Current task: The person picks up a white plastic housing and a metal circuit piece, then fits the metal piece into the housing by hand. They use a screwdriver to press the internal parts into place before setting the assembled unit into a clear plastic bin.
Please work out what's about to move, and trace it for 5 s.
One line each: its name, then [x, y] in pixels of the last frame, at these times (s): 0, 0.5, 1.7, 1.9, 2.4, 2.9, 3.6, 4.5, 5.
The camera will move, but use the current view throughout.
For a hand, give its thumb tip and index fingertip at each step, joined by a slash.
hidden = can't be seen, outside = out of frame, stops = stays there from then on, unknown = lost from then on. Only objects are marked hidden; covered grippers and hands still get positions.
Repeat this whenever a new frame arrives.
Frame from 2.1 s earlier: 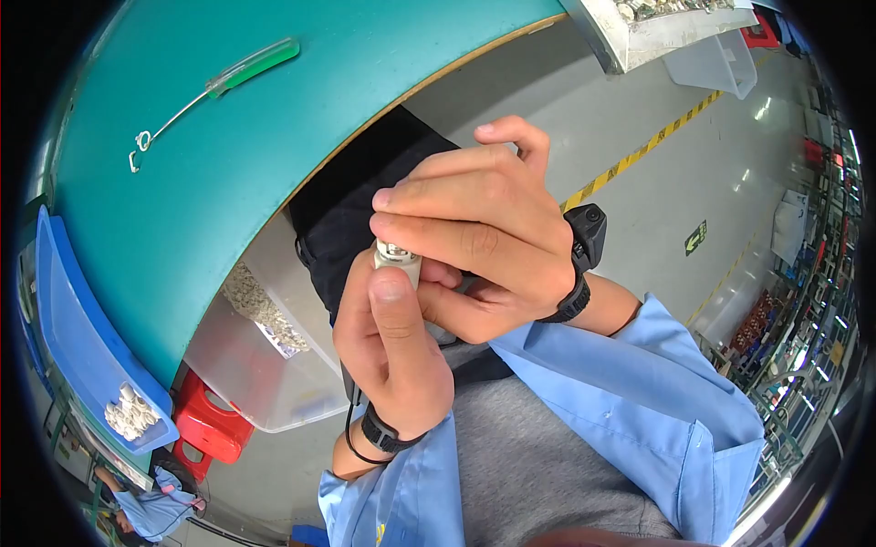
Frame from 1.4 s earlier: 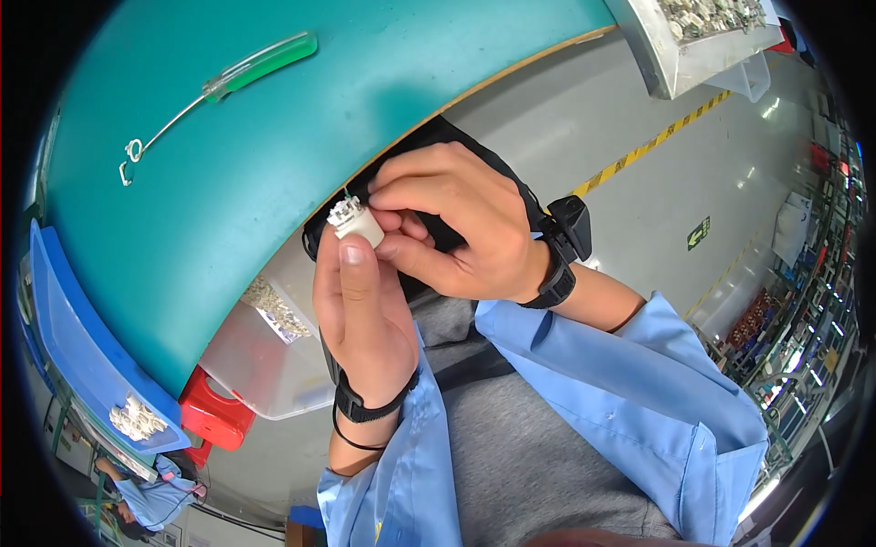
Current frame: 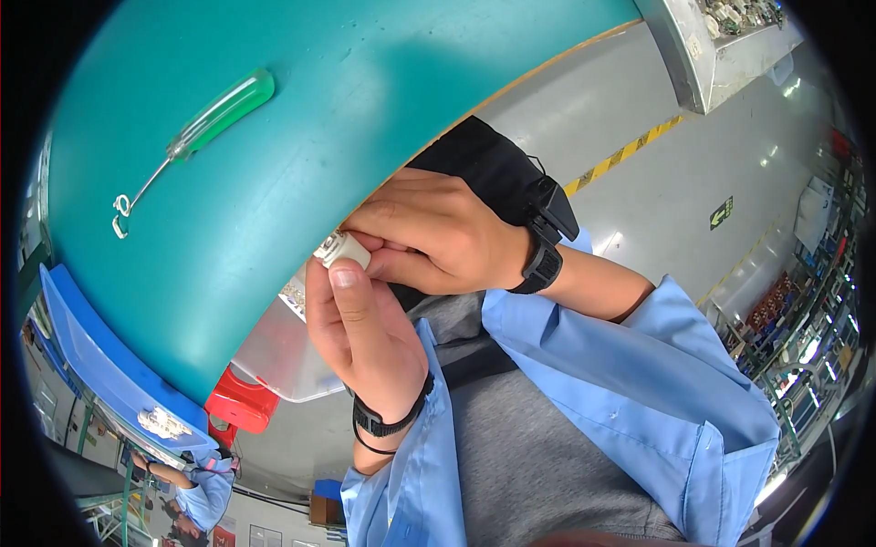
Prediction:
white plastic housing: hidden hidden hidden hidden hidden hidden [193, 319] [177, 329] [177, 329]
metal circuit piece with disc: hidden hidden hidden hidden hidden outside [211, 208] [321, 474] [310, 455]

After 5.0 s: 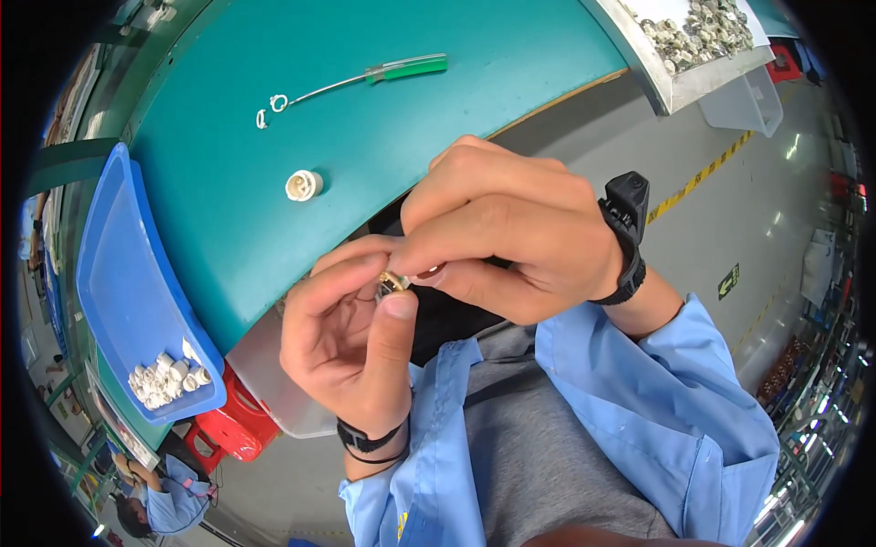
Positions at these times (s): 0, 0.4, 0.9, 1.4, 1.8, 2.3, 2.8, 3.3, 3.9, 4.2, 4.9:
white plastic housing: [304, 185] [304, 185] [304, 185] [298, 187] [302, 185] [306, 187] [301, 189] [284, 227] [403, 239] [428, 232] [488, 224]
metal circuit piece with disc: [394, 283] [415, 272] [396, 241] [299, 172] [287, 186] [286, 195] [295, 189] [309, 210] [428, 234] [444, 226] [476, 223]
left hand: [399, 301]/[360, 260] [427, 294]/[386, 260] [401, 262]/[351, 245] [330, 188]/[283, 185] [327, 191]/[292, 170] [320, 195]/[289, 175] [320, 199]/[292, 172] [325, 221]/[281, 186] [461, 249]/[401, 208] [468, 247]/[413, 205] [481, 240]/[439, 196]
right hand: [418, 261]/[408, 260] [439, 271]/[431, 248] [427, 234]/[396, 208] [322, 166]/[294, 165] [314, 175]/[283, 177] [321, 187]/[295, 189] [330, 184]/[309, 177] [324, 207]/[306, 194] [453, 229]/[420, 216] [476, 231]/[440, 212] [510, 245]/[483, 211]

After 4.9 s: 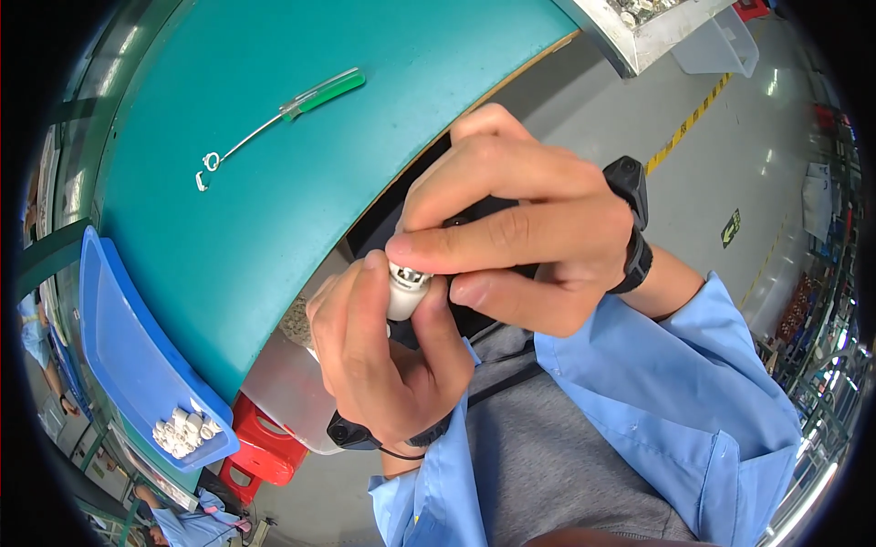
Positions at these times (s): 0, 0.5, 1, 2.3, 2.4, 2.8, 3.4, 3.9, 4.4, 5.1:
white plastic housing: [405, 291] [408, 259] [417, 273] [383, 225] [384, 223] [381, 222] [382, 222] [383, 217] hidden hidden
metal circuit piece with disc: [409, 273] [398, 240] hidden [373, 231] [374, 231] [375, 242] [377, 240] [368, 223] outside hidden
left hand: [432, 275]/[368, 251] [432, 257]/[369, 250] [376, 289]/[442, 247] [354, 251]/[415, 232] [355, 249]/[416, 231] [355, 257]/[409, 234] [355, 257]/[412, 245] [352, 244]/[404, 227] outside unknown
right hand: [455, 283]/[409, 265] [423, 275]/[408, 219] [417, 282]/[427, 237] [400, 267]/[381, 210] [401, 266]/[380, 211] [401, 263]/[373, 214] [406, 241]/[377, 207] [399, 254]/[379, 216] outside outside

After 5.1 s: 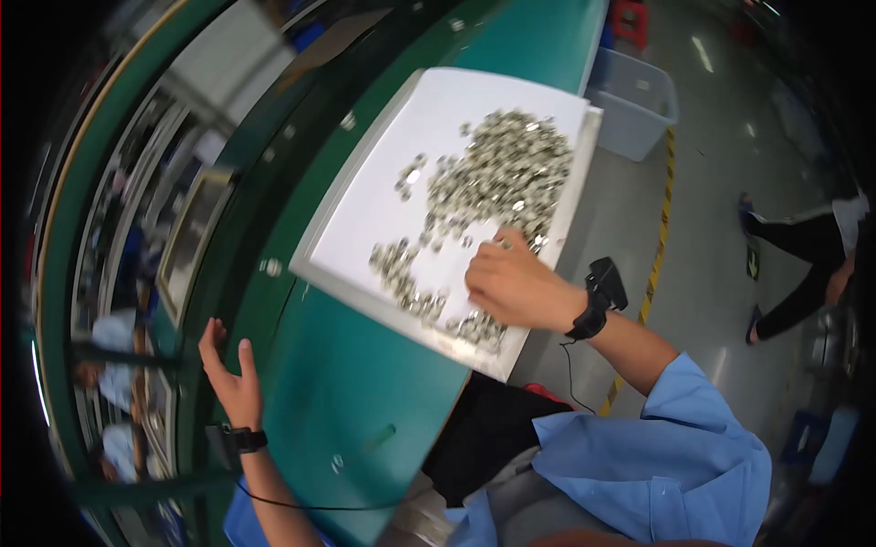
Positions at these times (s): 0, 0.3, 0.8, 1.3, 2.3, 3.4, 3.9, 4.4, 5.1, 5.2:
white plastic housing: hidden hidden hidden outside hidden [442, 502] [436, 506] [443, 506] [453, 503] [453, 502]
metal circuit piece with disc: hidden hidden [422, 363] [396, 474] [445, 525] [442, 498] [435, 502] [444, 503] [456, 499] [456, 499]
left hand: [238, 340]/[212, 318] [239, 528]/[232, 521] outside outside [427, 526]/[459, 519] [433, 508]/[438, 486] [415, 500]/[440, 487] [422, 497]/[444, 495] [436, 490]/[455, 494] [437, 490]/[455, 493]
right hand: [480, 297]/[486, 291] [494, 242]/[484, 234] [432, 369]/[417, 354] [409, 474]/[390, 460] [449, 522]/[439, 516] [449, 502]/[439, 494] [444, 502]/[435, 499] [453, 503]/[444, 499] [466, 503]/[457, 497] [466, 502]/[457, 497]

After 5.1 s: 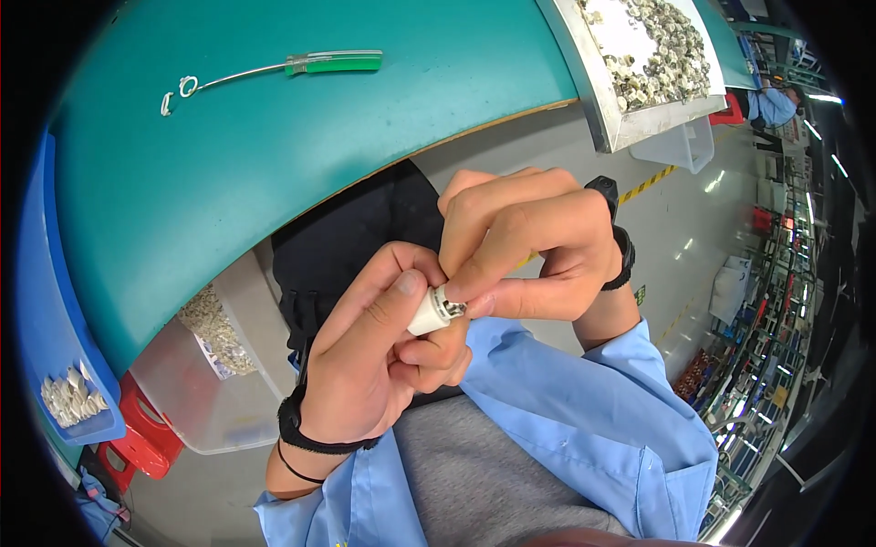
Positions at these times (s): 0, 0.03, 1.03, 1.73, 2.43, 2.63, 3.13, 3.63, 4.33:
white plastic housing: [431, 312] [428, 311] [446, 286] [383, 266] [411, 266] [403, 256] [362, 241] [349, 227] [338, 239]
metal circuit piece with disc: [452, 305] [449, 304] [462, 271] [387, 246] [409, 251] [401, 240] [353, 225] [341, 212] [327, 228]
left hand: [403, 263]/[442, 290] [404, 263]/[441, 290] [409, 248]/[447, 258] [346, 245]/[397, 223] [398, 266]/[448, 244] [385, 258]/[435, 246] [339, 243]/[392, 235] [329, 227]/[383, 222] [332, 236]/[361, 215]
right hand: [472, 322]/[465, 298] [471, 322]/[464, 299] [482, 305]/[483, 267] [397, 280]/[414, 229] [425, 264]/[422, 233] [419, 259]/[414, 225] [376, 251]/[387, 203] [355, 240]/[369, 209] [345, 257]/[349, 219]

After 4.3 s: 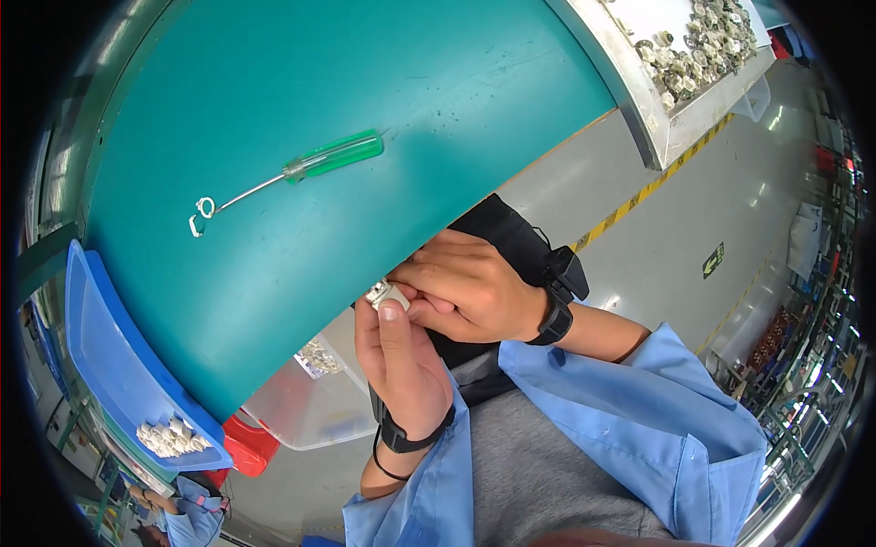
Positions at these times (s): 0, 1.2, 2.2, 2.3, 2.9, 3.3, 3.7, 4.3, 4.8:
white plastic housing: [390, 298] [401, 285] [404, 287] [393, 281] [435, 321] [436, 305] [380, 292] [368, 301] [361, 300]
metal circuit piece with disc: [378, 290] [390, 274] [392, 276] [380, 271] [427, 314] [428, 298] [367, 285] [352, 296] [346, 293]
left hand: [382, 304]/[407, 273] [377, 302]/[434, 278] [378, 302]/[430, 284] [371, 296]/[420, 277] [432, 318]/[461, 317] [433, 303]/[463, 303] [377, 300]/[404, 279] [357, 312]/[382, 270] unknown
right hand: [401, 309]/[398, 275] [410, 296]/[401, 250] [401, 304]/[390, 253] [396, 299]/[383, 252] [449, 326]/[447, 312] [442, 315]/[440, 294] [402, 302]/[389, 266] [382, 315]/[365, 276] [376, 312]/[368, 285]

